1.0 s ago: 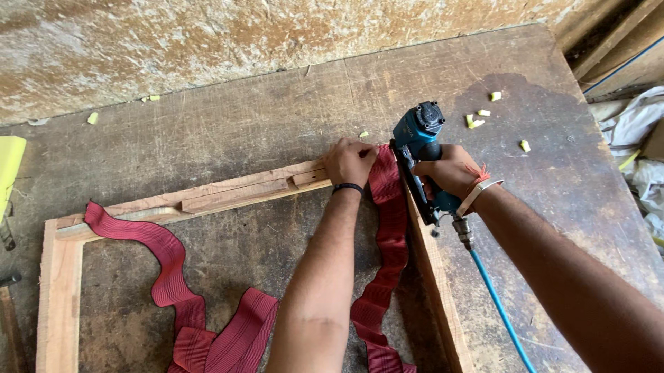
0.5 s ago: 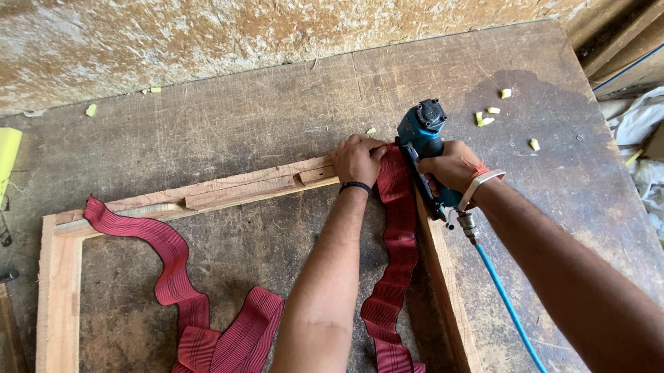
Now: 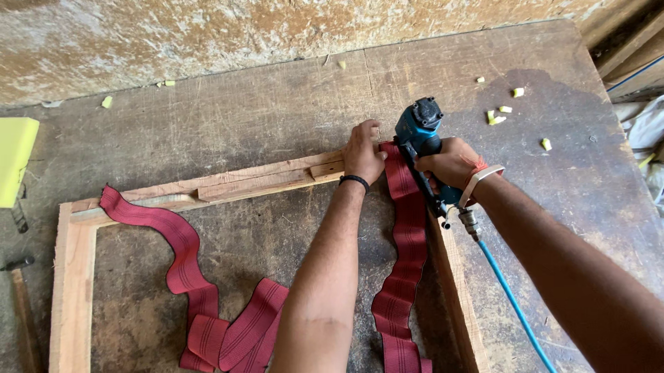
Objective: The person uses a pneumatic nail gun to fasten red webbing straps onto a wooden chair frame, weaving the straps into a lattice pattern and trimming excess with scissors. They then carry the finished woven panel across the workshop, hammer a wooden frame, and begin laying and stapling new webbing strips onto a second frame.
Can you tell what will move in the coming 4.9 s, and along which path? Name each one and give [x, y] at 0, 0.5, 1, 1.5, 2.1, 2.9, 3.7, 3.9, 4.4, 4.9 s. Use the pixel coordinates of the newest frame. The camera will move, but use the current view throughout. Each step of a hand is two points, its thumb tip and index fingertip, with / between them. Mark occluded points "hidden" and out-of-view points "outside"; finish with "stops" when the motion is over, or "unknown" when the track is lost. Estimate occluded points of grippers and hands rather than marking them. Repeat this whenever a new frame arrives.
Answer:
blue pneumatic nail gun: [425, 152] [408, 154] [481, 194] [477, 216] [477, 216] [477, 216] [477, 216] [479, 213] [485, 181] [404, 156]
red webbing strap: [408, 259] [411, 288] stops
red webbing strap: [203, 306] [203, 306] [211, 334] [285, 303] [350, 345] [368, 362] [348, 330] [347, 327] [357, 311] [364, 311]
left hand: [385, 154]/[378, 122] [373, 151]/[361, 123] [277, 280]/[262, 270] [289, 296]/[270, 278] [290, 256]/[278, 261] [354, 224]/[354, 211] [352, 159]/[357, 157] [349, 145]/[353, 145] [362, 146]/[356, 144] [366, 147]/[360, 146]
right hand: [414, 165]/[421, 171] [402, 168]/[410, 173] [466, 212]/[484, 178] [350, 262]/[348, 245] [333, 274]/[331, 265] [372, 225]/[367, 205] [452, 210]/[475, 194] [464, 237]/[502, 207] [463, 192]/[476, 176] [397, 166]/[404, 171]

